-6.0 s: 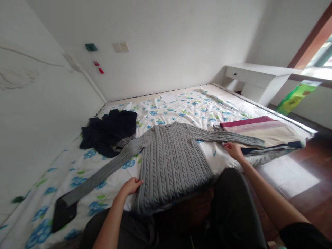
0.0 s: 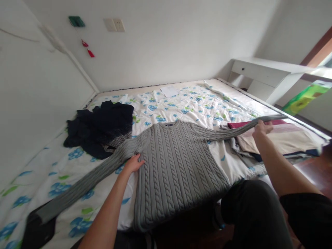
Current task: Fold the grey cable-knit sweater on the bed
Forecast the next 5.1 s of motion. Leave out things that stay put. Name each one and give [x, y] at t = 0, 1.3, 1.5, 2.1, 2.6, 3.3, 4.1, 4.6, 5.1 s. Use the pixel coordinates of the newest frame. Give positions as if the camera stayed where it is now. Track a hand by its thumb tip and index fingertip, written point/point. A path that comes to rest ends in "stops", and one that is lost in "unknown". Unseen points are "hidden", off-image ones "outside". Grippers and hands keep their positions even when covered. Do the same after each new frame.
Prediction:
left hand: [146, 161]/[142, 155] [146, 160]/[146, 151] [145, 158]/[146, 149] [147, 161]/[149, 154] [147, 161]/[149, 154] [148, 161]/[149, 153] [147, 159]/[146, 152] stops

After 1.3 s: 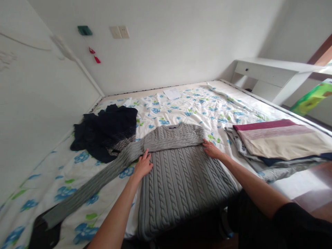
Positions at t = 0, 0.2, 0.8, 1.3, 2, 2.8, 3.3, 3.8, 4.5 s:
right hand: [206, 149]/[202, 146] [207, 147]/[204, 145] [211, 148]/[208, 146] [216, 149]/[215, 145] [215, 143]/[216, 142] [214, 142]/[209, 140] [212, 145]/[212, 142] [214, 144]/[213, 142] [209, 142]/[211, 142]

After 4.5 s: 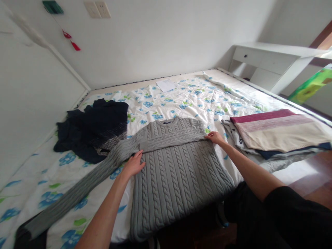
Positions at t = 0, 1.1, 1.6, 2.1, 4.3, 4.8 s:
left hand: [143, 162]/[144, 155] [144, 162]/[145, 154] [144, 162]/[145, 153] [145, 161]/[145, 153] [131, 208]/[125, 211] [53, 209]/[60, 207]

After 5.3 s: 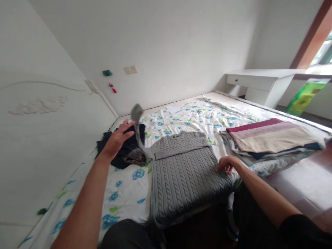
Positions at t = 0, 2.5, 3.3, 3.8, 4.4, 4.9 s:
right hand: [216, 175]/[222, 171] [207, 136]/[206, 137] [203, 138]/[202, 138] [203, 144]/[203, 144] [205, 141]/[205, 142] [204, 146]/[203, 145]

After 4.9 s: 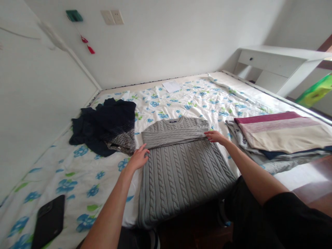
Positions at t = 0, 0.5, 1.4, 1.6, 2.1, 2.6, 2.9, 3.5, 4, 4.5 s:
left hand: [146, 157]/[150, 153] [149, 160]/[150, 152] [149, 163]/[151, 153] [149, 163]/[151, 153] [149, 163]/[151, 153] [150, 164]/[151, 153] [150, 164]/[151, 153] [151, 164]/[152, 153] [152, 151]/[153, 150] [166, 134]/[163, 129]
right hand: [205, 137]/[204, 135] [207, 135]/[207, 136] [209, 133]/[209, 132] [207, 134]/[208, 130] [209, 133]/[208, 129] [166, 139]/[165, 131] [160, 144]/[160, 137] [197, 134]/[198, 128] [203, 134]/[204, 128] [202, 134]/[203, 127]

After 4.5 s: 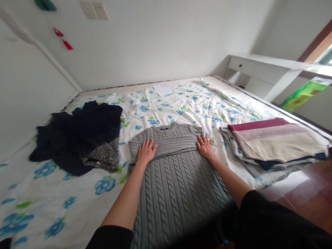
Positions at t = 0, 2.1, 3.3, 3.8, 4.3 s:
grey cable-knit sweater: [176, 178] [179, 185] [177, 181] [177, 179] [176, 178]
right hand: [197, 142]/[198, 135] [232, 194]/[234, 186] [214, 167]/[217, 166] [208, 148]/[206, 148] unknown

